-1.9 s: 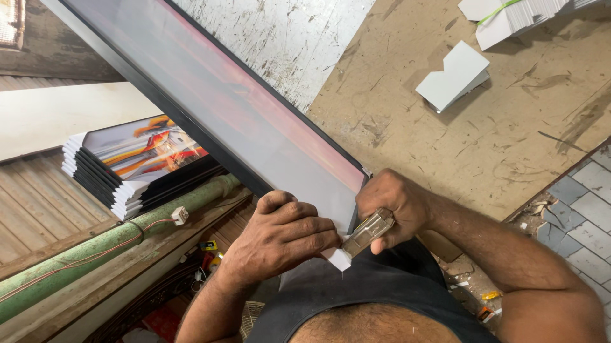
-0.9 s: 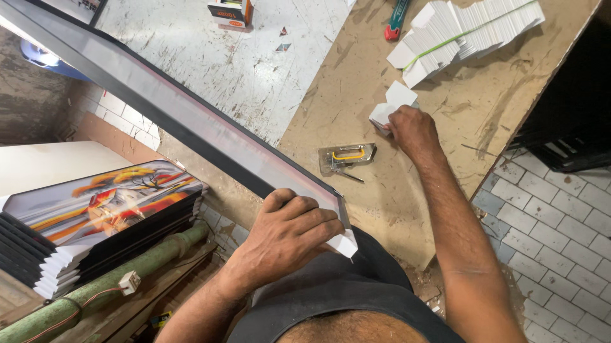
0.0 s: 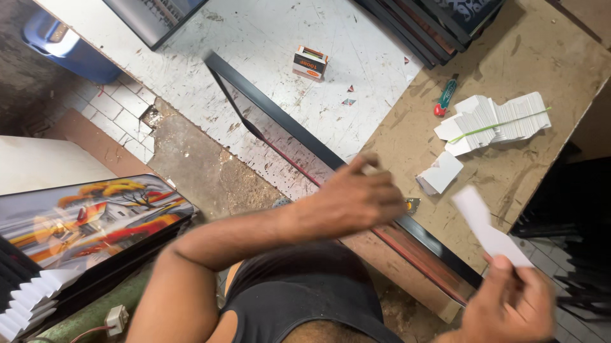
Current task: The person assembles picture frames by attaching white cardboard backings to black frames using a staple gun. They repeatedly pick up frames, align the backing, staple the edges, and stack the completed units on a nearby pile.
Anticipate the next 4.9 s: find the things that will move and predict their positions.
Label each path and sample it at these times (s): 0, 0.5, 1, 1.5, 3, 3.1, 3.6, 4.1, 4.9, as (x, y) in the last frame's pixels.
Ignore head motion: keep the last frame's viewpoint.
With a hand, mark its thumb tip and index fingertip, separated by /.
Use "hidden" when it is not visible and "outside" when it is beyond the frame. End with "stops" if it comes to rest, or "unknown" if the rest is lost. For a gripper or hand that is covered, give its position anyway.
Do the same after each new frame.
metal staple gun with yellow grip: (411, 205) (411, 205) (411, 205) (411, 205) (371, 207) (367, 207) (285, 233) (276, 231) (371, 185)
black-framed red picture: (339, 181) (354, 213) (289, 194) (266, 164) (286, 206) (289, 204) (295, 200) (294, 200) (328, 218)
white cardboard corner piece: (489, 232) (434, 197) (284, 174) (251, 152) (205, 186) (206, 188) (213, 201) (213, 205) (228, 178)
left hand: (393, 207)/(400, 208) (270, 142)/(272, 119) (281, 191)/(283, 152) (276, 170)/(239, 141) (220, 219)/(242, 219) (221, 220)/(243, 220) (229, 229)/(249, 226) (230, 231)/(250, 226) (236, 211)/(253, 213)
right hand: (492, 247)/(496, 253) (455, 229)/(457, 233) (304, 193)/(318, 188) (278, 171)/(283, 165) (368, 221)/(371, 205) (364, 218)/(367, 207) (275, 224)/(289, 245) (267, 225)/(295, 255) (363, 203)/(375, 194)

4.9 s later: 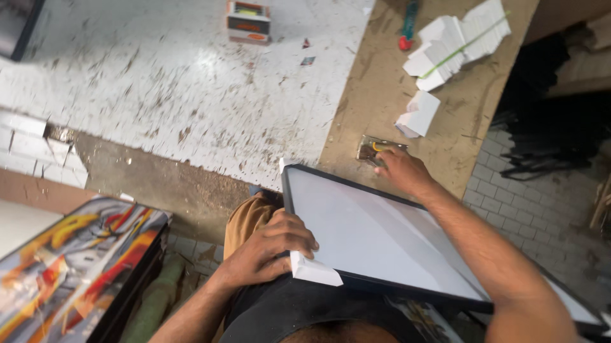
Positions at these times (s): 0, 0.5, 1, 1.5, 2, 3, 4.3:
metal staple gun with yellow grip: (376, 151) (421, 158) stops
black-framed red picture: (401, 243) (439, 219) (479, 258) (481, 313) (433, 294) (441, 317) hidden
white cardboard corner piece: (313, 271) (296, 182) (479, 252) (526, 262) (486, 307) outside hidden
left hand: (297, 268)/(309, 256) (294, 173)/(292, 149) (425, 170)/(434, 148) (505, 325)/(521, 329) (463, 291)/(478, 282) (369, 209)/(367, 204) (305, 132)/(305, 126)
right hand: (374, 173)/(380, 158) (493, 246)/(511, 236) (552, 333)/(567, 332) outside (446, 331)/(443, 334) (464, 340)/outside (482, 85)/(464, 86)

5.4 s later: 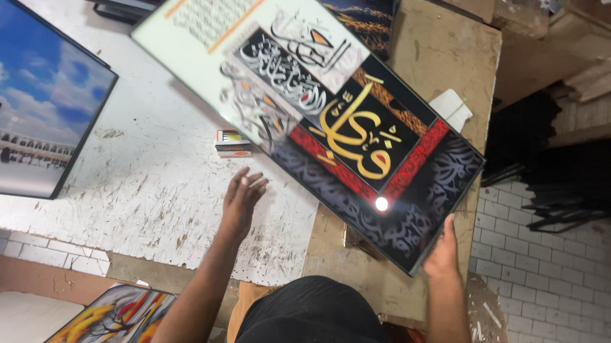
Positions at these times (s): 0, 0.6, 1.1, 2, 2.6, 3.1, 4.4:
black-framed calligraphy picture: (315, 110) (371, 218) (292, 255) outside outside outside outside
white cardboard corner piece: (430, 207) (430, 207) (430, 207) (430, 207) (433, 212) (556, 331) outside
left hand: (245, 180)/(248, 169) (222, 225)/(237, 209) outside/(245, 326) (451, 304)/(418, 278) outside/(464, 324) outside/(550, 334) outside
right hand: (449, 213)/(420, 207) (493, 316)/(495, 302) (404, 306)/(407, 292) (421, 254)/(428, 231) (440, 214)/(437, 215) outside/(548, 332) (511, 332)/(492, 335)

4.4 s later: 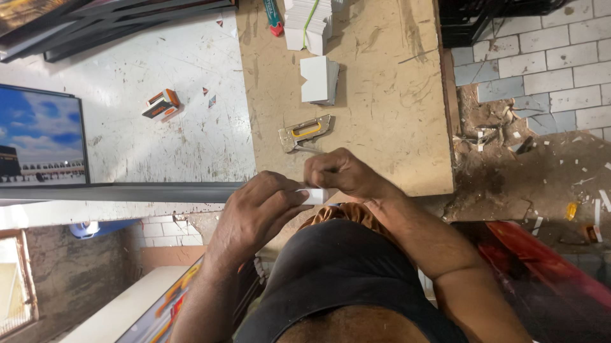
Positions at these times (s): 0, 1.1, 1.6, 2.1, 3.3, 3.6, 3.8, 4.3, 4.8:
metal staple gun with yellow grip: (305, 132) (306, 154) (329, 206) (308, 172) (309, 145) stops
black-framed calligraphy picture: (153, 193) (155, 197) (165, 197) (155, 201) (150, 196) (148, 209) (200, 222) (96, 252) (98, 246)
white cardboard corner piece: (313, 196) (308, 234) (310, 239) (310, 239) (304, 197) (264, 211) (234, 221) (146, 252) (29, 293)
white cardboard corner piece: (314, 79) (314, 79) (314, 79) (314, 79) (388, 67) (310, 145) (247, 156) (224, 166) (117, 209)
left hand: (305, 209)/(299, 198) (305, 246)/(302, 223) (307, 243)/(301, 226) (305, 246)/(301, 229) (106, 198)/(84, 186) (166, 193)/(160, 189) (192, 218)/(190, 212) (98, 236)/(95, 221) (112, 241)/(100, 225)
right hand: (316, 178)/(320, 190) (307, 162)/(309, 160) (337, 214)/(338, 193) (309, 183)/(317, 171) (410, 87)/(408, 90) (310, 172)/(328, 162) (252, 174)/(267, 173) (214, 178)/(226, 176) (93, 230)/(102, 228)

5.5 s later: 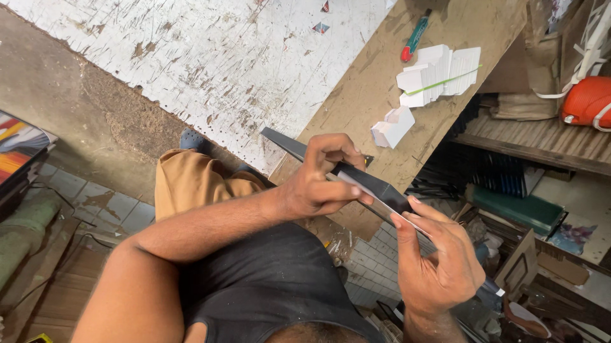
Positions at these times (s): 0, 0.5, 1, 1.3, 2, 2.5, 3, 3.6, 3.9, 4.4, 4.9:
metal staple gun with yellow grip: (366, 160) (366, 160) (366, 160) (347, 156) (379, 225) (342, 252) (333, 247) (338, 152) (353, 149) (348, 148) (332, 164)
black-framed calligraphy picture: (382, 205) (396, 228) (386, 228) (377, 229) (374, 225) (372, 224) (369, 221) (388, 240) (402, 242) stops
white cardboard corner piece: (500, 293) (519, 309) hidden hidden hidden hidden hidden hidden hidden hidden hidden
white cardboard corner piece: (380, 205) (399, 220) (394, 260) (381, 271) (376, 279) (365, 282) (361, 285) (384, 283) (403, 275) (395, 269) (387, 274)
left hand: (369, 200)/(364, 190) (359, 220)/(376, 193) (330, 253)/(347, 237) (320, 257)/(332, 247) (321, 269)/(329, 258) (317, 271)/(327, 257) (317, 271)/(323, 257) (322, 269)/(335, 252) (329, 259)/(346, 237) (330, 255)/(335, 247) (323, 256)/(330, 251)
right hand: (397, 214)/(418, 213) (381, 201)/(377, 201) (377, 162)/(376, 177) (347, 176)/(354, 158) (390, 250)/(381, 239) (362, 277)/(368, 268) (353, 272)/(374, 267) (344, 164)/(357, 161) (355, 173)/(369, 149) (357, 174)/(365, 154) (352, 183)/(346, 181)

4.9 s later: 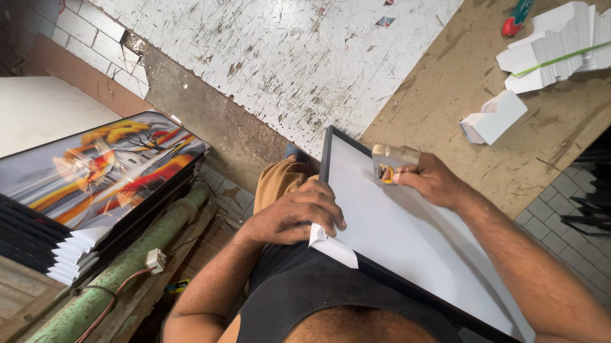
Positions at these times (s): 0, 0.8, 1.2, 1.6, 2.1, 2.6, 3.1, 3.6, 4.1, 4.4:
metal staple gun with yellow grip: (393, 163) (366, 222) (414, 127) (435, 113) stops
black-framed calligraphy picture: (415, 238) (414, 245) (413, 231) (452, 214) (592, 176) outside (402, 121) (504, 161) (562, 155) (589, 160)
white cardboard corner piece: (331, 247) (335, 249) (335, 241) (371, 165) outside hidden hidden hidden hidden hidden
white cardboard corner piece: (495, 117) (495, 117) (495, 117) (495, 117) (495, 117) (495, 117) (495, 117) (495, 117) (513, 106) (601, 174)
left hand: (319, 237)/(331, 235) (322, 238)/(334, 236) (325, 237)/(341, 230) (349, 181)/(357, 133) (399, 122)/(379, 84) unknown
right hand: (395, 179)/(393, 177) (372, 227)/(382, 211) (406, 150)/(424, 126) (475, 247)/(480, 211) outside outside (417, 208)/(410, 201) (496, 135)/(521, 125) (506, 114)/(503, 111) (607, 197)/(600, 189)

